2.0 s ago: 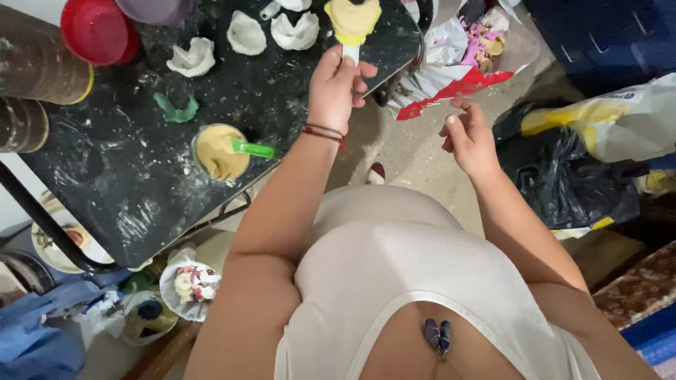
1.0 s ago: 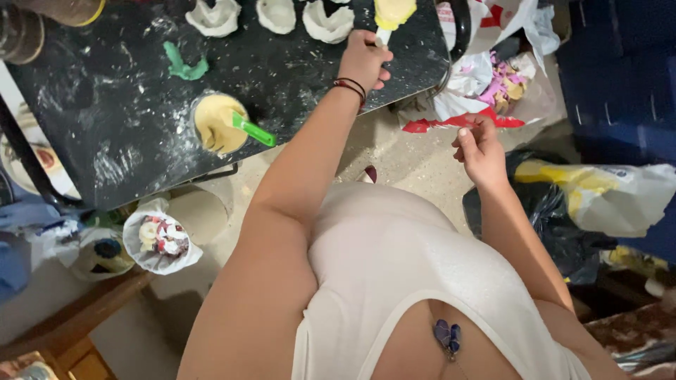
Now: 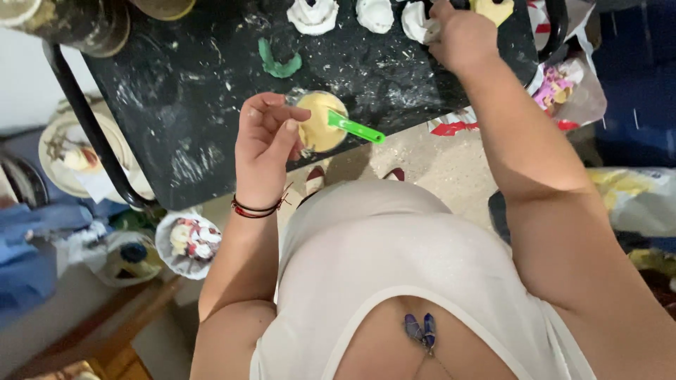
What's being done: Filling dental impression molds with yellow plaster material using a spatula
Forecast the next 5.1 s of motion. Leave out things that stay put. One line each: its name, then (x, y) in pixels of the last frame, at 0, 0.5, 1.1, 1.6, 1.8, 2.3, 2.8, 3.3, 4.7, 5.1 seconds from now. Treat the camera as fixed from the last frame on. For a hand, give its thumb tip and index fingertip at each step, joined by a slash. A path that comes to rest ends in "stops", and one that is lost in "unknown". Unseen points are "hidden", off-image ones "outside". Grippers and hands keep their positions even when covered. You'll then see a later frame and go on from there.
white dental impression mold: (419, 23) (326, 84) (281, 128) (241, 97) (235, 108) (277, 128) (272, 129) (299, 125) (297, 121) (248, 108)
green spatula: (354, 128) (354, 128) (354, 128) (354, 128) (354, 128) (348, 147) (356, 136) (346, 143) (362, 151) (356, 136)
left hand: (289, 121)/(282, 105) (301, 130)/(273, 73) (304, 145)/(256, 85) (272, 124)/(202, 69) (264, 132)/(211, 87) (290, 150)/(270, 114) (289, 150)/(261, 111) (315, 146)/(269, 95) (308, 139)/(267, 93) (269, 131)/(214, 84)
right hand: (437, 48)/(437, 15) (348, 102)/(350, 85) (316, 145)/(309, 137) (419, 132)/(406, 105) (356, 154)/(357, 111) (341, 154)/(339, 143) (375, 134)/(367, 132) (352, 152)/(358, 142) (366, 171)/(367, 155) (352, 146)/(356, 134)

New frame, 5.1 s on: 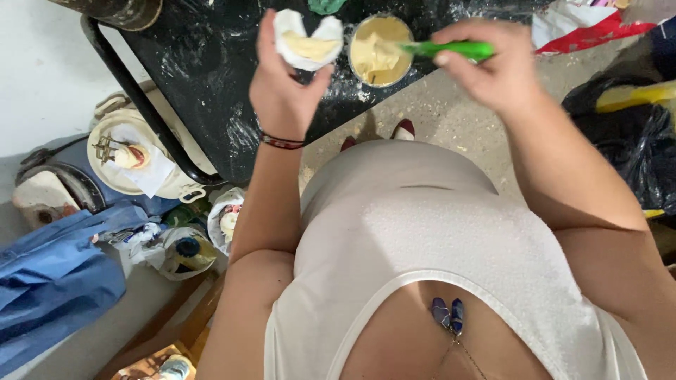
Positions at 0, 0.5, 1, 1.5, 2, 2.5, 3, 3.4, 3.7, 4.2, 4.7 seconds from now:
white dental impression mold: (308, 42) (302, 82) (371, 71) (373, 82) (368, 74) stops
green spatula: (433, 49) (399, 53) (412, 53) (423, 54) (414, 45) (409, 44) (413, 40) stops
left hand: (329, 69)/(271, 18) (320, 106)/(273, 60) (380, 95)/(342, 47) (386, 100)/(343, 58) (380, 101)/(341, 53) (378, 99)/(342, 48) stops
right hand: (436, 55)/(436, 43) (398, 53)/(400, 46) unknown

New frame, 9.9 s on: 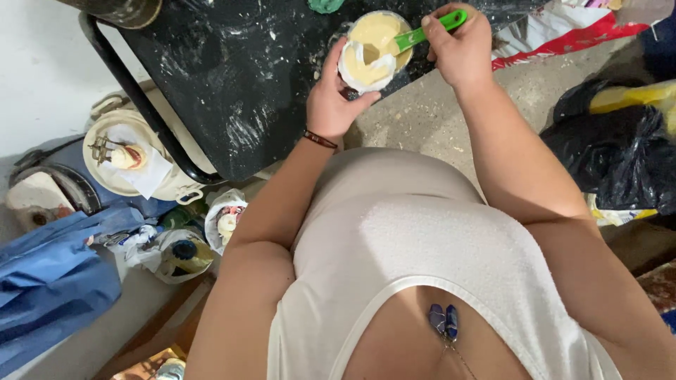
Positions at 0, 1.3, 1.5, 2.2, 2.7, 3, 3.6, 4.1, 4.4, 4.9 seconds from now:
right hand: (424, 16)/(428, 23) (425, 17)/(428, 24) (425, 16)/(428, 25) (426, 16)/(429, 26) (425, 16)/(427, 26) (426, 16)/(429, 26) (427, 16)/(430, 26) (426, 18)/(430, 25) (426, 17)/(430, 27) (419, 42)/(421, 38)

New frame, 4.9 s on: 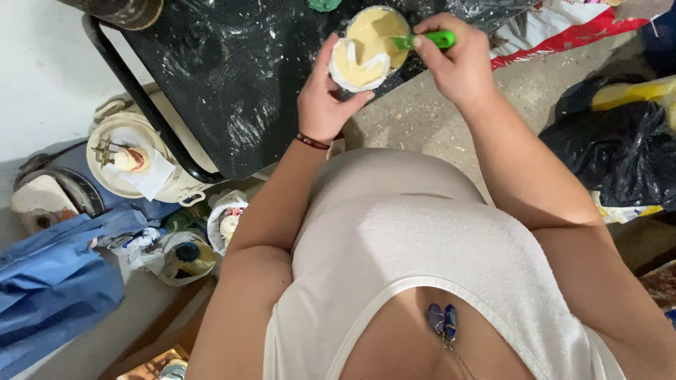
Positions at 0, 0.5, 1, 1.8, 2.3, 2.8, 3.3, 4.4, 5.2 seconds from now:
white dental impression mold: (359, 68) (337, 54) (337, 60) (371, 65) (372, 61) (372, 60) (370, 55) (374, 59) (376, 58)
green spatula: (418, 41) (404, 60) (418, 53) (441, 71) (453, 66) (486, 65) (481, 58) (461, 54) (449, 65)
left hand: (369, 93)/(332, 38) (356, 77)/(328, 38) (356, 86)/(319, 38) (381, 100)/(355, 29) (381, 99)/(353, 25) (383, 94)/(345, 22) (383, 91)/(343, 22) (389, 95)/(347, 23) (391, 97)/(355, 24)
right hand: (417, 36)/(419, 33) (404, 66)/(404, 53) (446, 45)/(434, 51) (450, 94)/(452, 71) (471, 86)/(476, 61) (491, 83)/(497, 58) (496, 76)/(504, 52) (471, 63)/(475, 46) (457, 73)/(457, 58)

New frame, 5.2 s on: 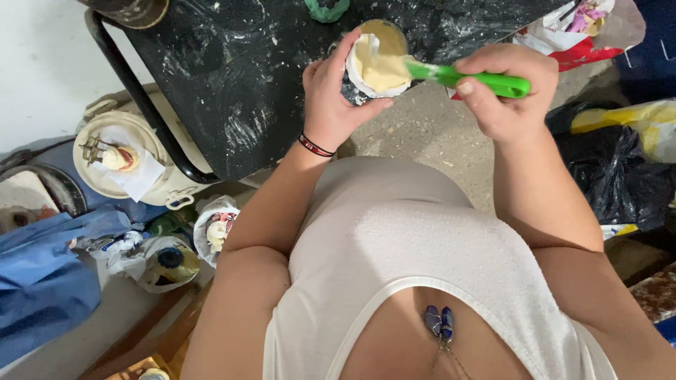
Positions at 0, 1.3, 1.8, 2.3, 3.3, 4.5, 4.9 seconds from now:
white dental impression mold: (377, 68) (343, 52) (339, 57) (327, 63) (372, 58) (384, 61) (381, 61)
green spatula: (448, 75) (462, 28) (399, 81) (412, 68) (434, 67) (460, 45) (455, 52)
left hand: (390, 105)/(359, 35) (363, 80)/(315, 20) (358, 79)/(322, 40) (350, 85)/(304, 40) (392, 92)/(349, 30) (398, 95)/(356, 28) (396, 95)/(355, 28)
right hand: (455, 83)/(455, 69) (482, 31)/(477, 24) (401, 86)/(398, 75) (436, 68)/(427, 68) (450, 68)/(446, 63) (475, 43)/(468, 44) (469, 47)/(463, 49)

